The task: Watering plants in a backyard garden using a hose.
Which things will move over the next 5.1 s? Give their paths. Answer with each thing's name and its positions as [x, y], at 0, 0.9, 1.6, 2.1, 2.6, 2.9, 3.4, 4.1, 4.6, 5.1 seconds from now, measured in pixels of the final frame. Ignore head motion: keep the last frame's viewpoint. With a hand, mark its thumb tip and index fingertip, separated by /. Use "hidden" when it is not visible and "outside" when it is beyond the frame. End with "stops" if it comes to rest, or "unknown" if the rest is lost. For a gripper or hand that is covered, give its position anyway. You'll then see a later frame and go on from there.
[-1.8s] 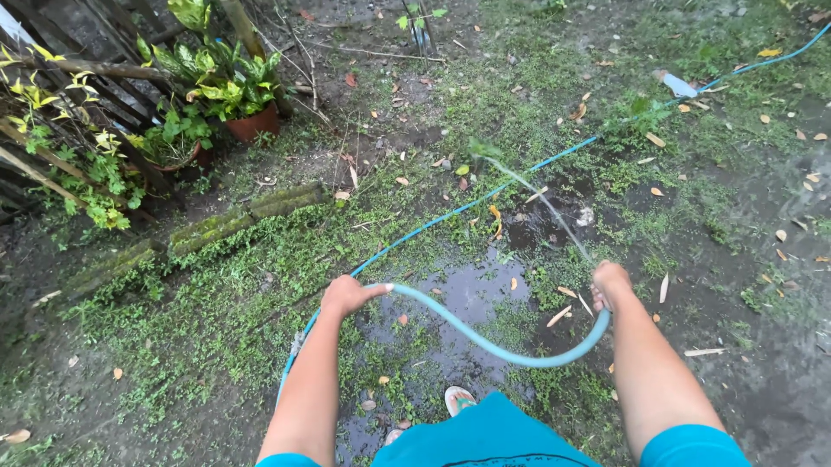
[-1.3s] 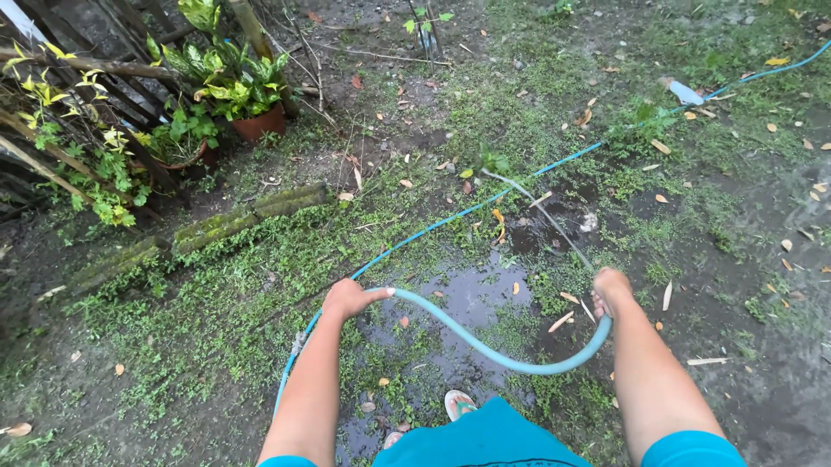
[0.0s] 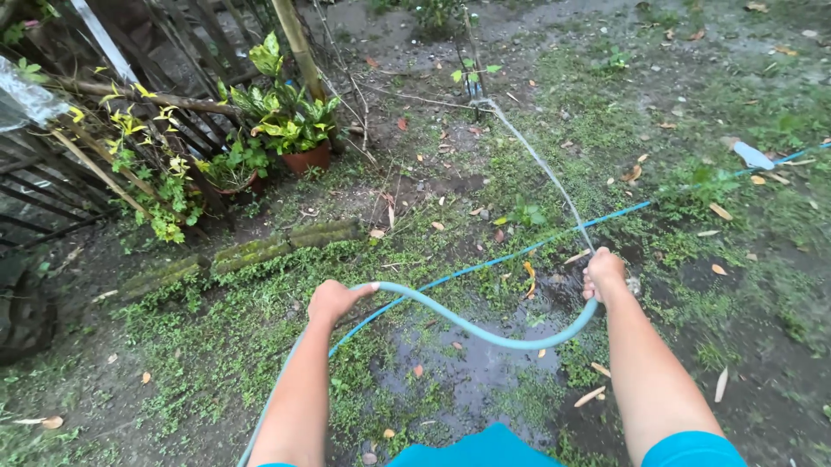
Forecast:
light blue garden hose: [475, 331] [449, 262] [436, 243] [434, 241] [435, 238] [435, 237] [433, 239] [414, 240] [423, 205] [412, 162]
left hand: [376, 289]/[345, 309] [363, 209]/[334, 227] [357, 189]/[330, 204] [356, 192]/[330, 208] [359, 192]/[333, 207] [361, 193]/[334, 207] [360, 193]/[334, 209] [336, 206]/[310, 226] [338, 190]/[312, 212] [341, 150]/[320, 171]
right hand: [599, 252]/[588, 268] [566, 202]/[558, 214] [552, 194]/[544, 202] [552, 186]/[541, 199] [549, 185]/[539, 195] [549, 189]/[543, 190] [549, 184]/[539, 197] [474, 164]/[476, 177] [461, 128]/[463, 134] [440, 98]/[444, 104]

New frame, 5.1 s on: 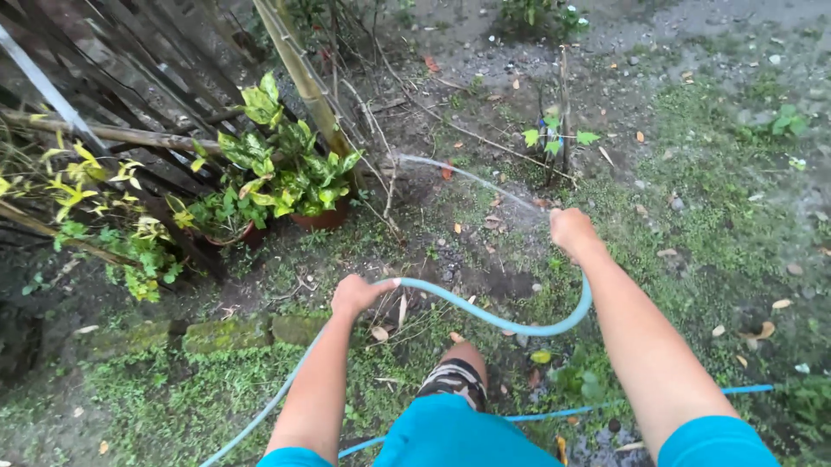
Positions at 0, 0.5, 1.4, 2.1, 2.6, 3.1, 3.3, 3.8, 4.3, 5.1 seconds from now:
light blue garden hose: [493, 319] [491, 265] [530, 168] [536, 161] [529, 172] stops
left hand: [397, 285]/[365, 302] [406, 238]/[382, 255] [445, 172]/[420, 200] [452, 164]/[430, 193] [441, 158]/[415, 189] stops
right hand: [555, 220]/[559, 224] [526, 177]/[530, 184] [528, 88]/[541, 104] [521, 88]/[531, 100] [533, 97]/[540, 104] [535, 91]/[545, 99] stops

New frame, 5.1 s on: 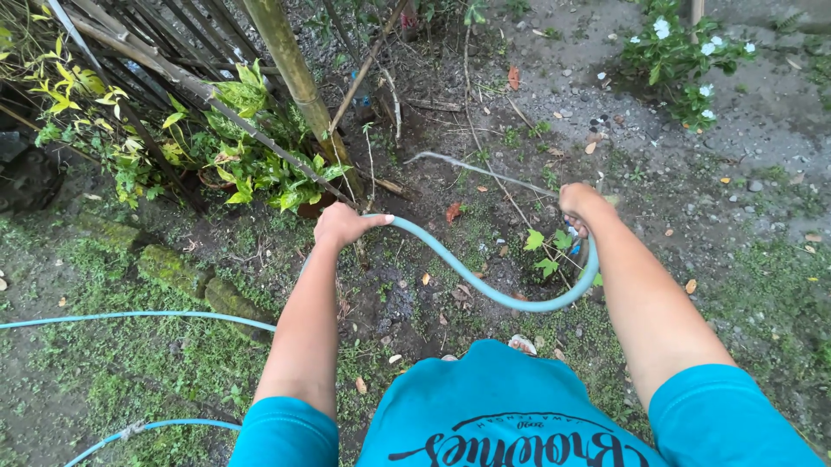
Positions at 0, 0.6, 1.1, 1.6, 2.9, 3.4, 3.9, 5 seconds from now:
right hand: [564, 196]/[568, 213] [566, 192]/[568, 211] [566, 189]/[569, 212] [578, 192]/[578, 211] [593, 198]/[592, 216] stops

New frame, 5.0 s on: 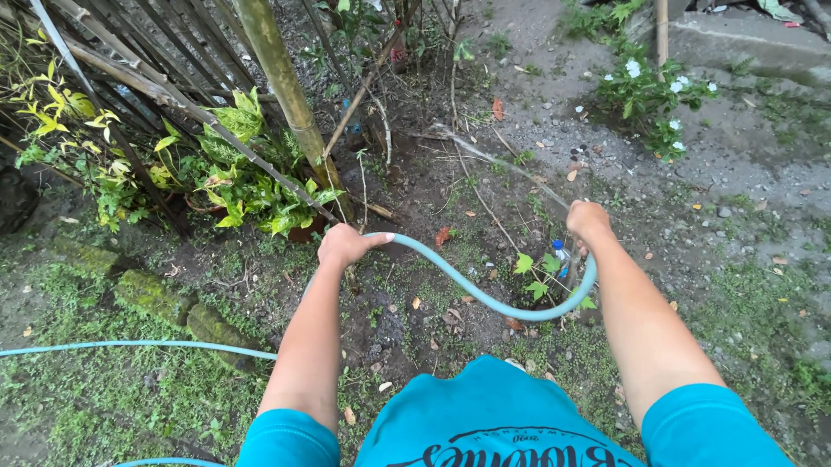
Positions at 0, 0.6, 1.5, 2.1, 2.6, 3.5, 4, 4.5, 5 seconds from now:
light blue garden hose: [484, 298] [485, 300] [484, 299] [484, 299] [487, 294] [508, 278] [496, 278] [495, 270] [497, 271]
left hand: [392, 240]/[354, 255] [392, 240]/[357, 255] [390, 243]/[355, 260] [390, 242]/[355, 259] [390, 241]/[353, 259] [411, 243]/[372, 262] [406, 229]/[366, 242] stops
right hand: [575, 212]/[574, 229] [576, 215]/[572, 229] [573, 214]/[572, 233] [574, 210]/[573, 230] [576, 213]/[566, 214] [589, 180]/[588, 199] [588, 190]/[585, 210] [588, 179]/[585, 200] [590, 179]/[587, 198]

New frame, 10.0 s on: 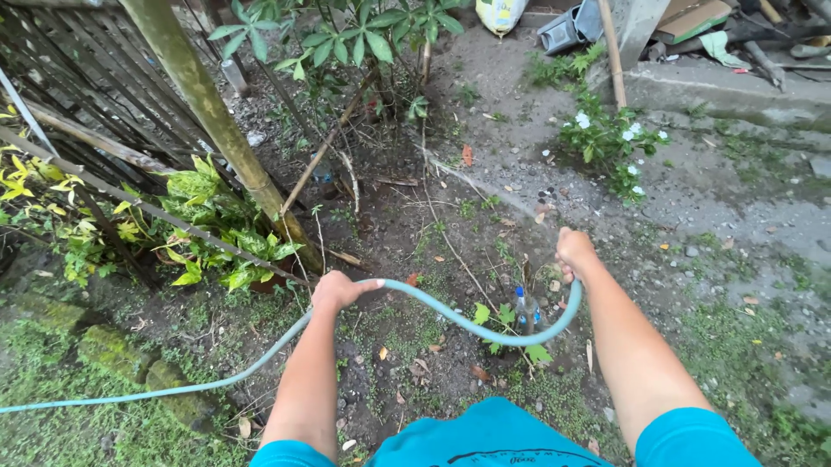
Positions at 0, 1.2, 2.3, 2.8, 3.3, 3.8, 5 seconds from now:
light blue garden hose: [475, 328] [474, 332] [496, 339] [493, 324] [492, 322] [491, 317] [490, 327]
left hand: [382, 286]/[346, 299] [381, 289]/[346, 304] [409, 274]/[373, 287] [406, 261]/[370, 271] [403, 259]/[367, 271] [404, 254]/[368, 266] [402, 263]/[366, 275]
right hand: [562, 233]/[560, 252] [560, 235]/[556, 255] [650, 307]/[633, 318] [646, 295]/[633, 303] [648, 293]/[632, 299] [641, 288]/[627, 295] [639, 292]/[625, 301]

